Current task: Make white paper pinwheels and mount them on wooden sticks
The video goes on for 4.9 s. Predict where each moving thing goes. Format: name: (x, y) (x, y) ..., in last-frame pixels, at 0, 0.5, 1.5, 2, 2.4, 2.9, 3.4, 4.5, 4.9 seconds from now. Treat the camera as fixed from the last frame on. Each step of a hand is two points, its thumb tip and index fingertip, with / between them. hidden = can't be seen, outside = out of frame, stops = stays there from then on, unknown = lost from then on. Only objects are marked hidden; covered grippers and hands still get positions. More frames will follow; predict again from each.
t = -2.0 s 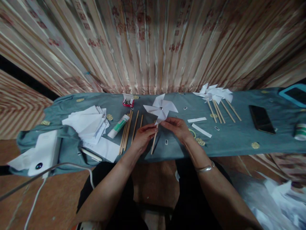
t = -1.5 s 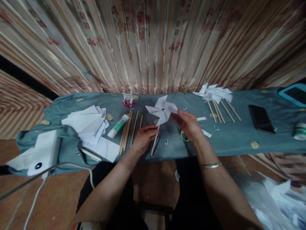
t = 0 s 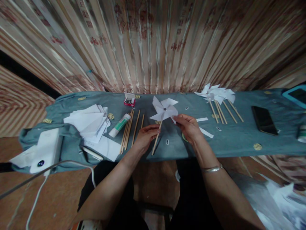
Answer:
right hand: (172, 117)/(177, 122) (167, 120)/(173, 125) (183, 108)/(182, 117) (182, 109)/(177, 112) (184, 110)/(178, 113) (178, 108)/(176, 109) (175, 110)/(177, 112) (173, 115)/(175, 117) (172, 116)/(174, 120)

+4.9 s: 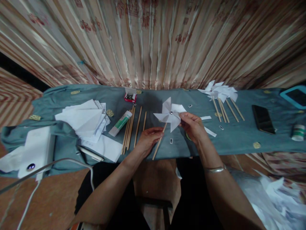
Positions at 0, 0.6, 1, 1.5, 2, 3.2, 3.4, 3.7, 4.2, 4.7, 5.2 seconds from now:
white paper pinwheel on a wooden stick: (169, 118) (168, 117) (168, 118) (167, 116) (166, 116) (169, 119) (169, 119) (169, 119) (169, 119) (165, 112) (159, 107)
left hand: (167, 134)/(164, 130) (167, 134)/(164, 130) (166, 133)/(163, 130) (165, 133)/(162, 128) (166, 133)/(162, 128) (167, 136)/(164, 131) (167, 135)/(164, 130) (167, 135)/(164, 130) (167, 136)/(164, 130) (165, 130)/(162, 125) (162, 125)/(160, 121)
right hand: (179, 115)/(180, 119) (176, 118)/(176, 122) (176, 118)/(177, 123) (170, 123)/(166, 126) (188, 118)/(183, 124) (182, 121)/(180, 122) (180, 122)/(179, 124) (178, 124)/(176, 126) (173, 126)/(170, 128) (183, 121)/(182, 129) (156, 140)/(158, 140)

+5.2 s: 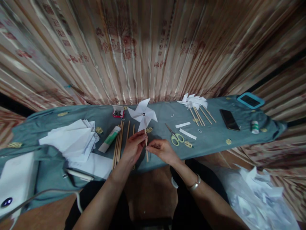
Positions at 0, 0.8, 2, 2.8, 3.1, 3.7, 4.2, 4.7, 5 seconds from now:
white paper pinwheel on a wooden stick: (144, 120) (180, 105) (179, 107) (179, 107) (179, 107) (178, 107) (175, 106) (180, 106) (181, 105)
right hand: (144, 150)/(146, 150) (187, 120)/(187, 121) (191, 116)/(193, 117) (195, 114)/(197, 115) (193, 115)/(194, 117) (181, 115)/(184, 115) (181, 114)/(181, 114) (184, 115)/(185, 116) (185, 113)/(185, 114)

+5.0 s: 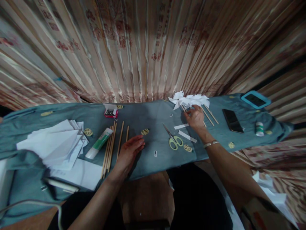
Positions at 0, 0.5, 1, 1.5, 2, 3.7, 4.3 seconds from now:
white paper pinwheel on a wooden stick: (181, 104) (180, 105) (180, 104) (181, 105) (183, 104) (168, 110) (168, 110)
left hand: (145, 141)/(142, 137) (145, 140)/(142, 137) (145, 141)/(142, 137) (145, 140)/(142, 137) (145, 141)/(142, 137) (135, 148)/(139, 150) (152, 157)/(151, 160)

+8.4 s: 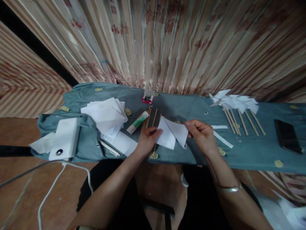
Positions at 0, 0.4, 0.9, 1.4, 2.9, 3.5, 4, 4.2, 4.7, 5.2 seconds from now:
white paper square with diagonal crease: (178, 132) (193, 129) (170, 135) (166, 142) (166, 142) (178, 136) (181, 136) (184, 138) (184, 136) (182, 135)
flat white paper square: (165, 135) (167, 133) (148, 121) (149, 125) (110, 122) stops
left hand: (165, 131)/(164, 131) (162, 130)/(160, 135) (143, 120)/(142, 121) (140, 123)/(141, 125) (168, 146)/(170, 145) (168, 145)/(172, 141) (182, 149)/(182, 146) (180, 146)/(181, 139) (172, 137)/(175, 132) (172, 137)/(172, 130)
right hand: (184, 122)/(188, 133) (202, 117)/(205, 126) (175, 139)/(174, 142) (161, 129)/(160, 130) (137, 111)/(139, 115) (189, 140)/(185, 133) (184, 149)/(181, 144) (187, 147)/(185, 148) (188, 137)/(187, 137) (186, 135)/(186, 137)

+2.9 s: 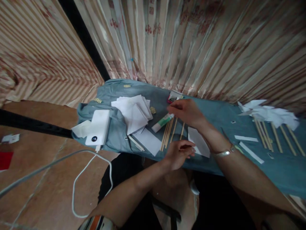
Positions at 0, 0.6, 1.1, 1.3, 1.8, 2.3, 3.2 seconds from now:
white paper square with diagonal crease: (199, 142) (207, 140) (212, 141) (215, 143) (213, 141) (210, 140) (210, 140)
left hand: (195, 149)/(196, 147) (191, 147)/(196, 144) (209, 154)/(208, 151) (206, 151)/(207, 143) (197, 140)/(199, 136) (196, 140)/(197, 134) (198, 141)/(198, 134)
right hand: (168, 109)/(168, 113) (216, 146)/(212, 138) (211, 154)/(207, 149) (214, 153)/(211, 153) (215, 143)/(212, 143) (212, 140)/(211, 143) (210, 140)/(211, 140)

